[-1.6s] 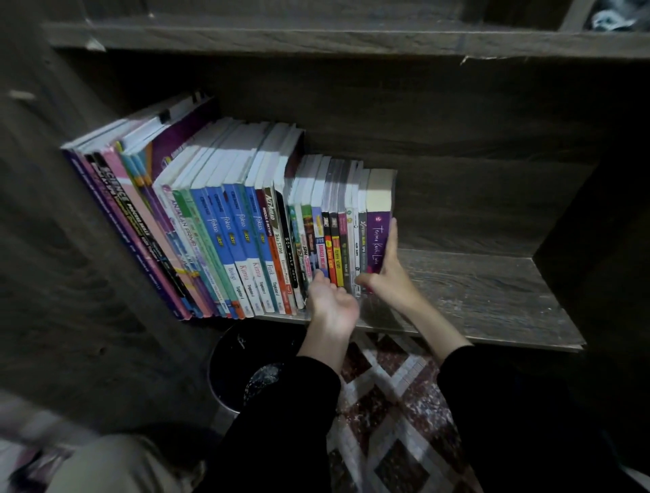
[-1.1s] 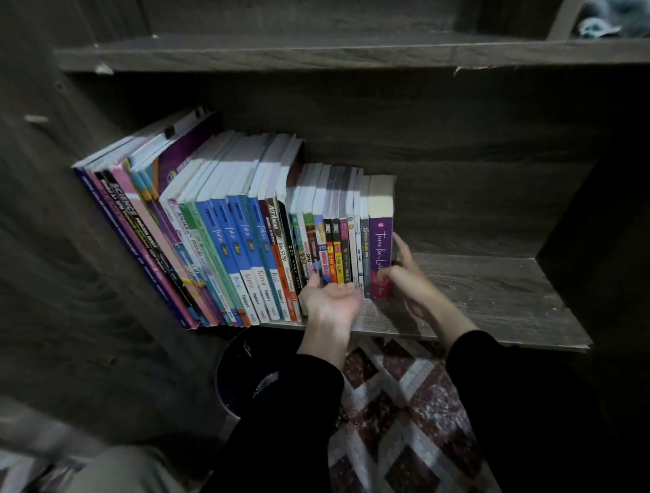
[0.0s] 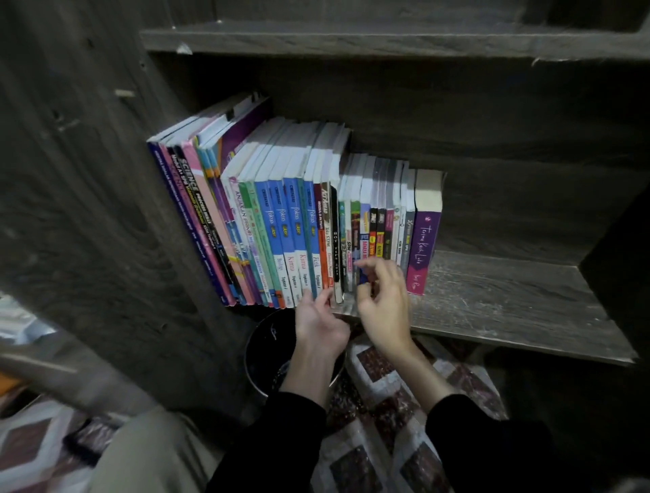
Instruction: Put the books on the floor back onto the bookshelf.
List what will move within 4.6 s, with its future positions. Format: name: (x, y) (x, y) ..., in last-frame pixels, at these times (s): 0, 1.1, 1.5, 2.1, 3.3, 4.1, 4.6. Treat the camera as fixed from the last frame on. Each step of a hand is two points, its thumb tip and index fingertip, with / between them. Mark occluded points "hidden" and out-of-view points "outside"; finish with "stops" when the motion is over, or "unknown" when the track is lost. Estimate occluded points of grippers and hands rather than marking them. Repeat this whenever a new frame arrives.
left hand: (313, 289)/(342, 283) (215, 260)/(239, 263) (217, 237)/(242, 260) (225, 257)/(246, 277) (233, 270)/(256, 265) (409, 243)/(420, 181) (402, 236)/(406, 177)
right hand: (365, 284)/(355, 263) (262, 284)/(235, 251) (287, 249)/(332, 191) (296, 269)/(328, 210) (290, 322)/(336, 286) (459, 201)/(446, 208) (428, 191)/(402, 209)

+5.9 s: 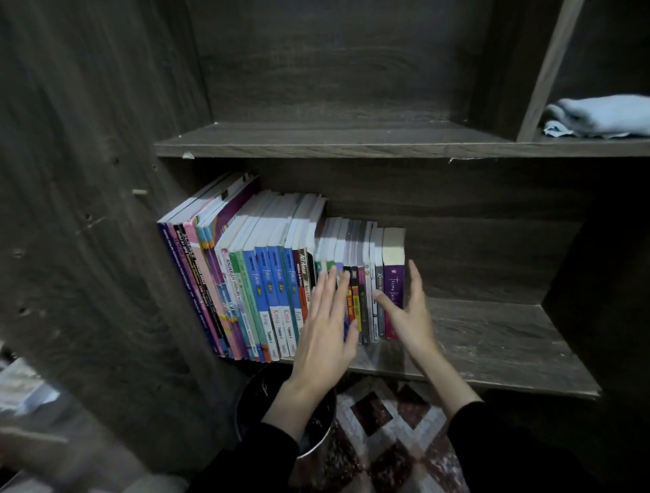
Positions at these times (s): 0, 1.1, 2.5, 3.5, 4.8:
bunch of small paperbacks with thick purple book: (362, 276) (364, 272) (378, 272) (486, 285) (551, 277)
left hand: (358, 314)/(345, 266) (363, 296)/(336, 248) (393, 273)/(328, 243) (489, 322)/(444, 262) (541, 312)/(511, 259)
right hand: (370, 289)/(411, 257) (373, 285)/(404, 249) (391, 272)/(423, 245) (479, 305)/(537, 258) (546, 299)/(576, 262)

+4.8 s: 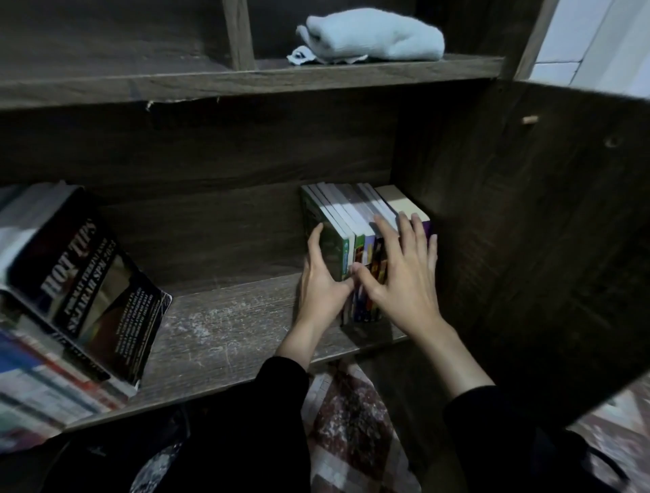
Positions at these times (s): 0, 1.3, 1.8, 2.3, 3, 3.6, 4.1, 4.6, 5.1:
bunch of small paperbacks with thick purple book: (364, 234) (374, 233) (370, 233) (369, 231) (377, 234) (394, 221) (396, 224) (400, 250) (400, 250)
bunch of blue, red and black textbooks: outside outside (10, 305) (28, 302) (154, 266) (306, 232) (321, 258) (322, 247) (319, 238)
left hand: (359, 273)/(324, 223) (50, 305)/outside (50, 312)/outside (88, 306)/outside (193, 284)/(144, 244) (356, 236)/(297, 213) (286, 252)/(293, 252) (299, 258)/(300, 256) (307, 263)/(305, 257)
right hand: (355, 261)/(376, 214) (343, 271)/(352, 217) (344, 270)/(352, 215) (343, 271)/(351, 215) (345, 271)/(353, 215) (345, 263)/(354, 222) (347, 256)/(346, 226) (300, 271)/(350, 209) (301, 257)/(342, 214)

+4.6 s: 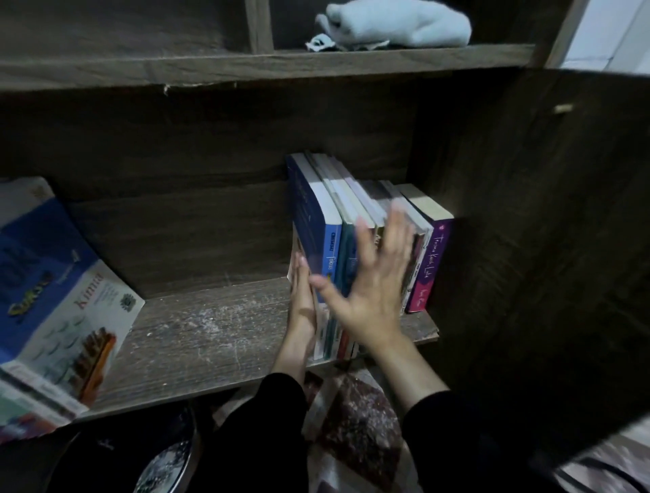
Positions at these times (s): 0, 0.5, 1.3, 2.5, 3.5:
bunch of blue, red and black textbooks: (335, 244) (332, 235) (309, 267) stops
bunch of white, green and blue textbooks: (56, 305) (56, 305) (56, 305) (168, 249) (286, 251)
left hand: (312, 256)/(312, 255) (320, 262)/(317, 256) (3, 313)/outside (102, 336)/(7, 298) (316, 292)/(232, 260)
right hand: (313, 266)/(367, 202) (314, 253)/(358, 208) (176, 268)/(161, 234) outside/(22, 228) (236, 252)/(259, 195)

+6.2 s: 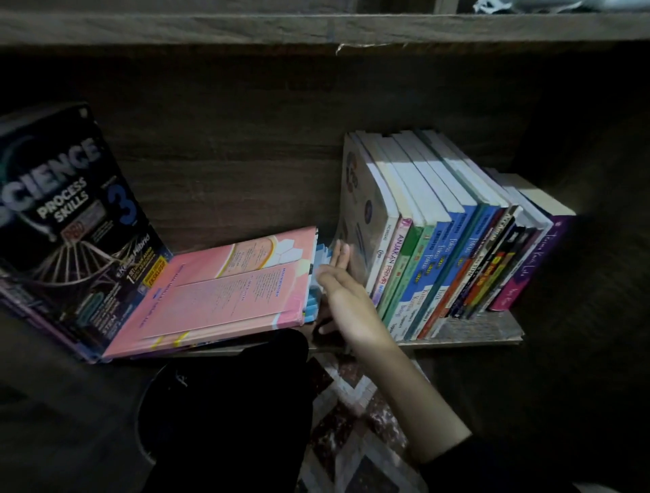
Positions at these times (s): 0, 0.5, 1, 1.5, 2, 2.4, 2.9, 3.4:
bunch of pink and purple workbooks: hidden (222, 291) (216, 281) (214, 267) (150, 218) (152, 227) (139, 223) (137, 217)
bunch of dark science workbooks: (76, 229) (76, 229) (76, 229) (76, 229) (76, 229) (76, 229) (108, 223) (107, 223)

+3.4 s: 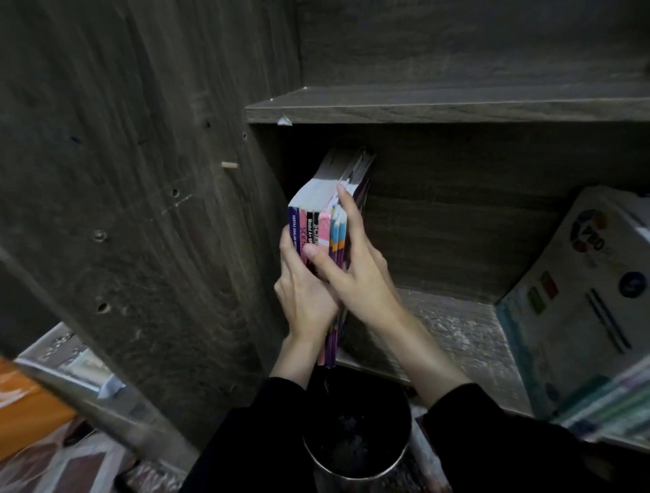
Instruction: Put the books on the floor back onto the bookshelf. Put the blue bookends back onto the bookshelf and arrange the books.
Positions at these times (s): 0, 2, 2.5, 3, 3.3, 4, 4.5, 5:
bunch of pink and purple workbooks: (335, 239) outside outside (626, 289) (628, 291) (530, 404) stops
bunch of dark science workbooks: (305, 239) (526, 264) (509, 270) (496, 275) (502, 274) (508, 321) stops
right hand: (302, 243)/(341, 178) (507, 328)/(583, 295) unknown

